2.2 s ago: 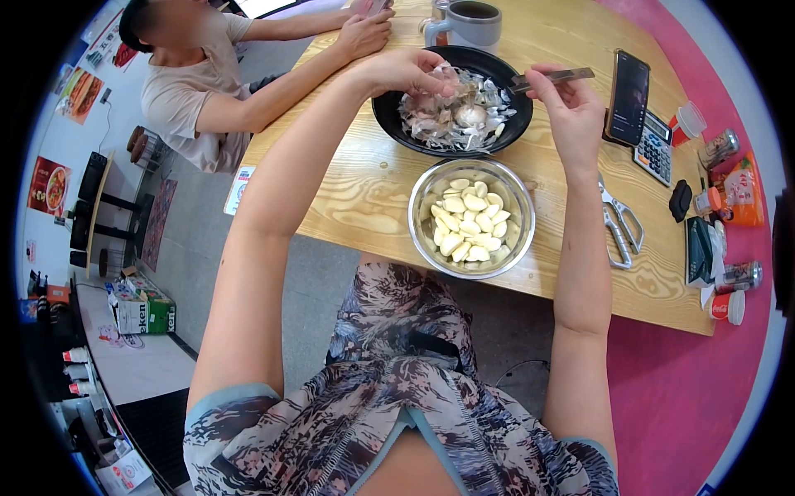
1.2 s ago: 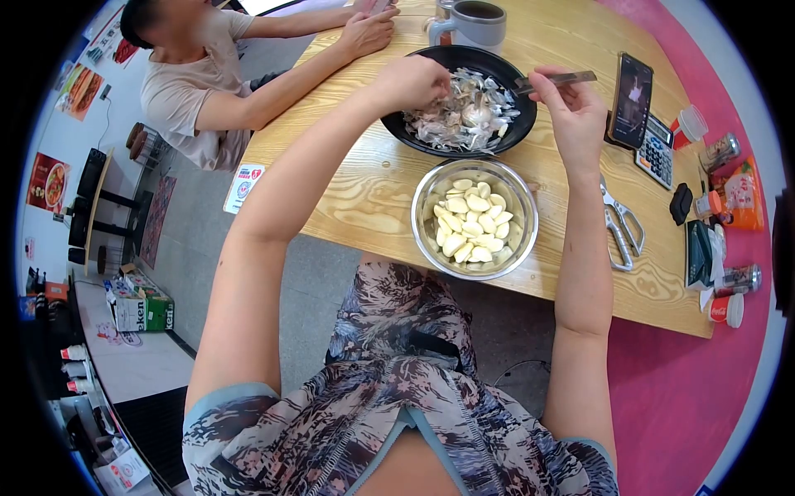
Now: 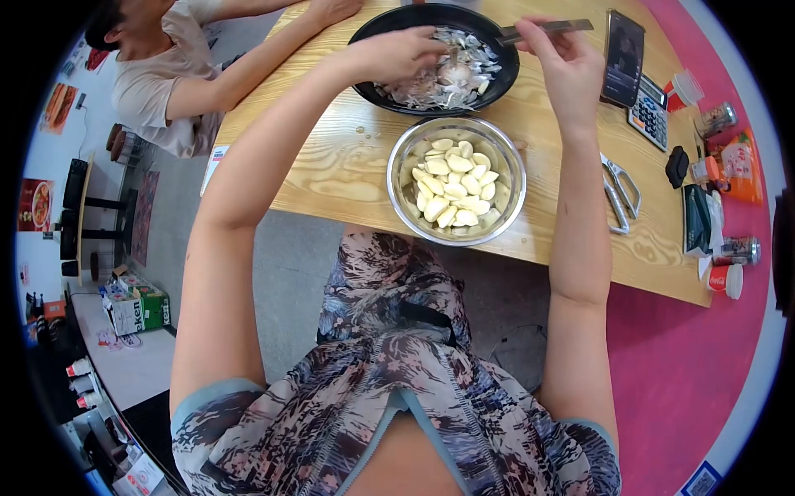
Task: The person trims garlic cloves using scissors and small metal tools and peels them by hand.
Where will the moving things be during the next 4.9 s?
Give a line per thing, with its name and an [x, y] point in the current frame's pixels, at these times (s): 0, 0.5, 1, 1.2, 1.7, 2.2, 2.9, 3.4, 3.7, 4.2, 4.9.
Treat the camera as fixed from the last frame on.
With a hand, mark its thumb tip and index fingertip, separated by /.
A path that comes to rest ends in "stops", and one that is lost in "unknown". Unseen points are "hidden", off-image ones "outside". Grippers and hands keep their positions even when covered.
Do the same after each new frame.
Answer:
metal tweezers: [547, 30] [545, 98] [560, 104] [556, 85] [494, 32] [483, 22] outside outside outside hidden hidden
silver kitchen scissors: [615, 186] [615, 186] [615, 186] [615, 186] [615, 186] [615, 186] [615, 186] [615, 186] [615, 186] [593, 157] [530, 72]
small garlic clove: hidden hidden hidden hidden [455, 44] [438, 29] [405, 16] [411, 15] [414, 16] [438, 38] [434, 30]
left hand: [435, 58]/[447, 45] [451, 68]/[446, 57] [442, 65]/[439, 51] [441, 51]/[439, 37] [441, 47]/[447, 42] [428, 38]/[427, 23] [411, 25]/[416, 16] [410, 24]/[418, 12] [411, 26]/[418, 14] [432, 44]/[444, 30] [427, 37]/[443, 30]
right hand: [525, 28]/[527, 19] [542, 112]/[540, 109] [533, 111]/[530, 113] [526, 94]/[523, 92] [462, 51]/[463, 41] [442, 34]/[448, 29] outside outside outside [609, 203]/[623, 187] [554, 143]/[592, 111]

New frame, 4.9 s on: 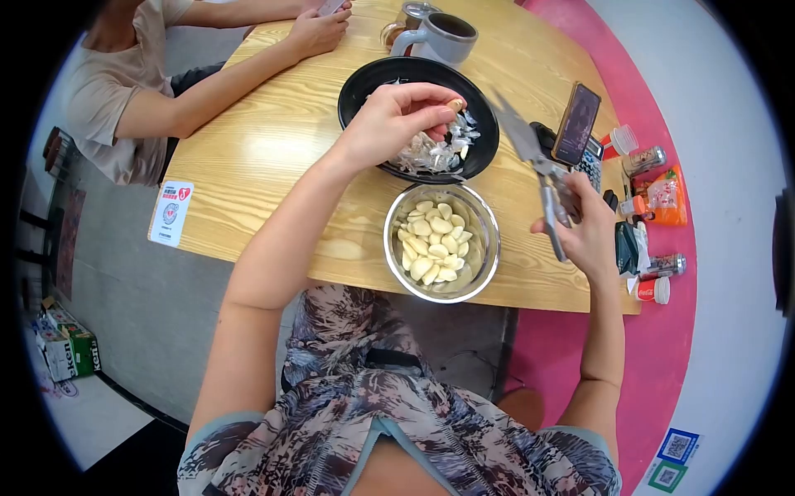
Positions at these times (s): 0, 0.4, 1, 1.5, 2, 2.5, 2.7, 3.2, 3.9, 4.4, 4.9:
metal tweezers: hidden [542, 171] [529, 165] [528, 166] [529, 170] hidden hidden hidden hidden [524, 168] [531, 153]
silver kitchen scissors: [542, 170] [511, 148] [501, 144] [499, 142] [500, 143] [502, 149] [508, 149] [504, 148] [519, 205] [507, 186] [507, 186]
small garlic clove: [455, 105] [444, 96] [448, 95] [445, 93] [438, 94] [434, 101] [438, 108] [449, 110] [439, 96] stops
left hand: [449, 112]/[460, 105] [445, 107]/[461, 106] [440, 97]/[457, 95] [433, 94]/[454, 94] [426, 90]/[449, 100] [437, 110]/[445, 121] [439, 109]/[446, 109] [447, 110]/[453, 102] [435, 97]/[445, 88] [437, 102]/[446, 90] [441, 102]/[447, 93]
right hand: [535, 216]/[566, 190] [503, 206]/[543, 165] [499, 206]/[530, 160] [504, 197]/[528, 155] [514, 187]/[527, 159] [528, 192]/[539, 174] [519, 199]/[539, 179] [519, 193]/[548, 162] [525, 236]/[546, 224] [533, 189]/[542, 183] [464, 273]/[474, 258]

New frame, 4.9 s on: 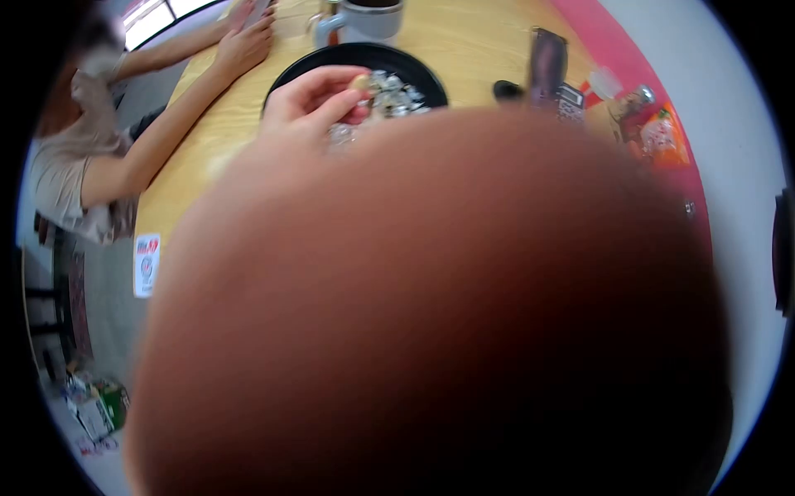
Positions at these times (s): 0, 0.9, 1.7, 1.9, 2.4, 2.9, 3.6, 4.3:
metal tweezers: [466, 122] [472, 81] [416, 52] [414, 60] [431, 41] [427, 43] [431, 44] [442, 41]
small garlic clove: [361, 83] [349, 75] [352, 71] [346, 67] [349, 68] [356, 75] [360, 79] [354, 75]
left hand: [357, 88]/[366, 75] [346, 86]/[357, 65] [346, 82]/[357, 66] [338, 76]/[353, 63] [341, 79]/[353, 57] [342, 83]/[360, 56] [347, 87]/[366, 55] [349, 84]/[366, 62]
right hand: [370, 321]/[378, 300] [475, 47]/[443, 79] [381, 69]/[379, 47] [379, 73]/[376, 56] [393, 56]/[399, 35] [402, 50]/[399, 36] [411, 46]/[404, 38] [423, 37]/[417, 37]

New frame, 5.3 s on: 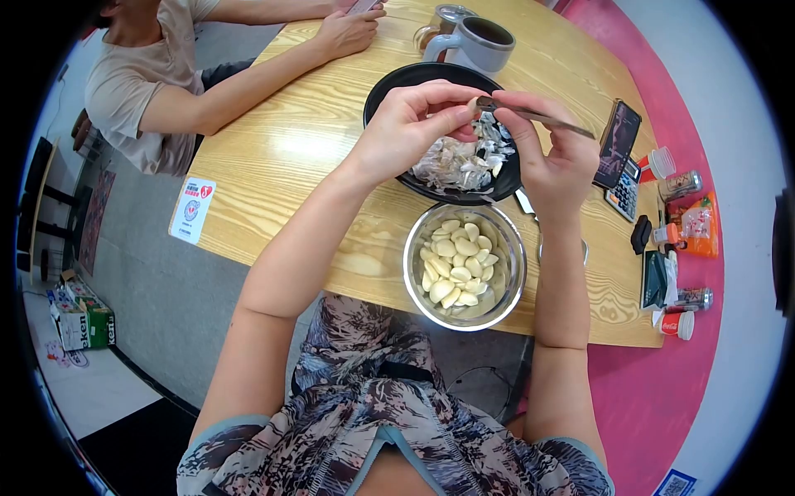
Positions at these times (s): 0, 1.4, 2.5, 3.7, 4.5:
metal tweezers: [537, 118] [543, 115] [553, 110] [553, 111] [543, 112]
small garlic clove: [475, 104] [471, 99] [449, 77] [461, 88] [473, 100]
left hand: [471, 111]/[483, 99] [469, 108]/[476, 94] [442, 78]/[456, 70] [458, 96]/[464, 83] [472, 111]/[476, 89]
right hand: [505, 112]/[506, 98] [507, 114]/[510, 97] [529, 109]/[529, 95] [518, 112]/[522, 95] [506, 108]/[514, 93]

